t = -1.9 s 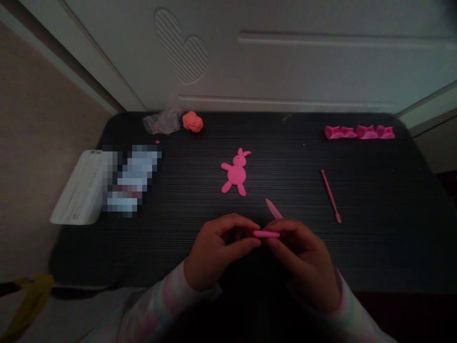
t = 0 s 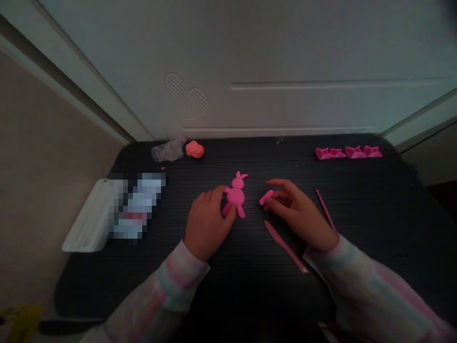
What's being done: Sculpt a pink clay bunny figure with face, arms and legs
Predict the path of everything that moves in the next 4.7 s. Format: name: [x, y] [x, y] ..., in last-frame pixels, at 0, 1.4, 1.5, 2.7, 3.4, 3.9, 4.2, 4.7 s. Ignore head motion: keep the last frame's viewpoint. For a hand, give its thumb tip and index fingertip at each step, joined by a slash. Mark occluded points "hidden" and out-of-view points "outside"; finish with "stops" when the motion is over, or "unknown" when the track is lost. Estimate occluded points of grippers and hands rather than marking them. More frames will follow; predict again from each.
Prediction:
pink clay bunny figure: [236, 196] [239, 203] [241, 206] [242, 217] stops
small pink clay strip: [266, 197] [265, 200] [265, 201] [258, 214] stops
left hand: [233, 205]/[227, 190] [235, 210]/[234, 201] [236, 214]/[236, 206] [246, 237]/[247, 235] [236, 222]/[233, 225] [234, 222]/[233, 206] [234, 225]/[236, 208] [234, 226]/[236, 214]
right hand: [265, 200]/[265, 189] [266, 204]/[263, 201] [265, 205]/[262, 202] [258, 219]/[259, 217] [272, 226]/[273, 220] [274, 215]/[272, 210] [260, 224]/[260, 214] [261, 220]/[257, 215]

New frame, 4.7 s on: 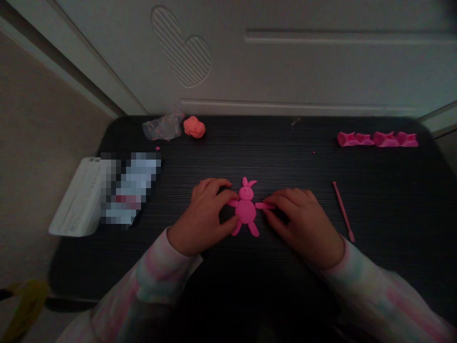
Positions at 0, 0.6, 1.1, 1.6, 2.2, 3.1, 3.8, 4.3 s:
small pink clay strip: [264, 206] [265, 221] [292, 279] [272, 282] stops
left hand: [237, 217]/[239, 204] [261, 230]/[262, 217] [292, 289]/[299, 280] [279, 288]/[278, 286] [278, 280]/[283, 284] [280, 282]/[282, 281] [275, 278]/[278, 279] [281, 286]/[279, 290]
right hand: [267, 212]/[263, 206] [272, 226]/[260, 217] [303, 288]/[295, 276] [267, 293]/[270, 265] [266, 287]/[267, 265] [262, 288]/[268, 267] [267, 281]/[268, 264] [267, 283]/[266, 269]

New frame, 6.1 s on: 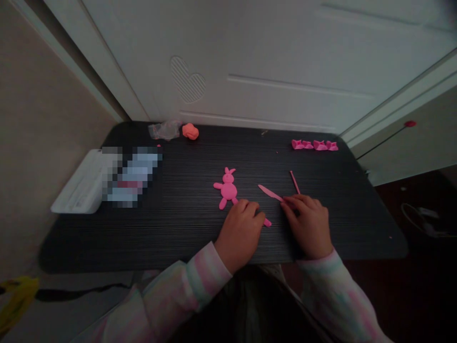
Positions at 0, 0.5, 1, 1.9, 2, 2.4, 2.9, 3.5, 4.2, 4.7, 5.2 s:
small pink clay strip: [266, 222] [244, 231] stops
pink plastic clay knife: [276, 196] [278, 208] [260, 230] [258, 233] stops
left hand: [264, 222]/[268, 217] [242, 234]/[245, 229] [238, 230]/[244, 222] [237, 227]/[242, 226] [235, 228]/[242, 227] [234, 235]/[244, 232] [232, 232]/[241, 224] [234, 241]/[243, 236] [227, 228]/[235, 220] [232, 236]/[244, 227] [225, 231]/[236, 221]
right hand: [283, 205]/[284, 201] [284, 215]/[282, 215] [271, 237]/[268, 236] [265, 241]/[256, 235] [266, 240]/[255, 234] [265, 241]/[254, 235] [266, 240]/[254, 232] [268, 245]/[254, 237] [269, 240]/[258, 232] stops

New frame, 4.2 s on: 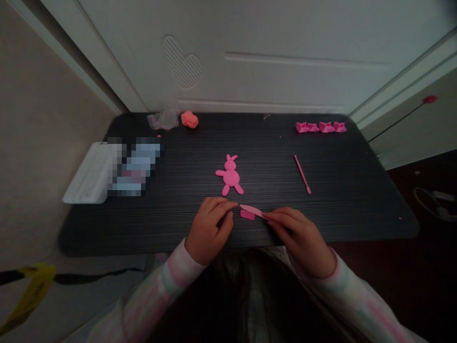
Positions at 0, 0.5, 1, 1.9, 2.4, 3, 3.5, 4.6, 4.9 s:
small pink clay strip: [247, 214] [247, 214] [247, 214] [247, 214] [248, 215] [247, 215] [246, 213] [249, 228] [250, 230]
pink plastic clay knife: [262, 214] [260, 217] [261, 216] [265, 210] [259, 215] [259, 214] [278, 203] [287, 192] [287, 192]
left hand: [230, 213]/[238, 205] [235, 220]/[247, 212] [228, 215]/[239, 206] [241, 223]/[238, 224] [248, 218]/[239, 219] [248, 219]/[239, 215] [247, 218]/[244, 212] [254, 237]/[246, 230] [253, 236]/[249, 231]
right hand: [272, 223]/[261, 216] [270, 225]/[258, 218] [271, 226]/[260, 218] [274, 221]/[264, 213] [270, 225]/[258, 218] [270, 225]/[259, 217] [284, 210]/[280, 202] [263, 236]/[259, 221] [263, 239]/[257, 229]

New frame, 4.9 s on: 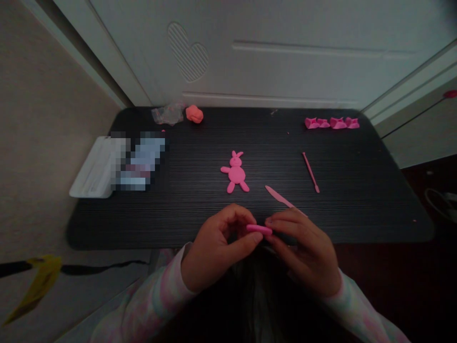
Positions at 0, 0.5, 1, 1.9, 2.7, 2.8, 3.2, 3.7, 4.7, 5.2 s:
pink clay bunny figure: [236, 174] [236, 174] [236, 174] [237, 174] [236, 184] [235, 188] [236, 205] [231, 205] [234, 208] [235, 205]
small pink clay strip: [259, 230] [246, 216] [253, 207] [267, 197] [267, 197] [266, 197] [263, 198] [254, 202] [250, 200] [247, 197]
left hand: [260, 235]/[256, 230] [248, 217]/[245, 211] [254, 209]/[251, 197] [236, 182]/[232, 154] [231, 183]/[224, 161] [230, 187]/[224, 165] [231, 204]/[224, 183] [222, 209]/[220, 186] [226, 217]/[228, 211] [238, 220]/[243, 210]
right hand: [270, 238]/[265, 228] [272, 223]/[268, 208] [262, 224]/[259, 200] [266, 203]/[262, 195] [266, 203]/[263, 195] [265, 203]/[262, 195] [263, 204]/[259, 197] [256, 207]/[251, 201] [253, 205]/[248, 199] [253, 203]/[247, 198]

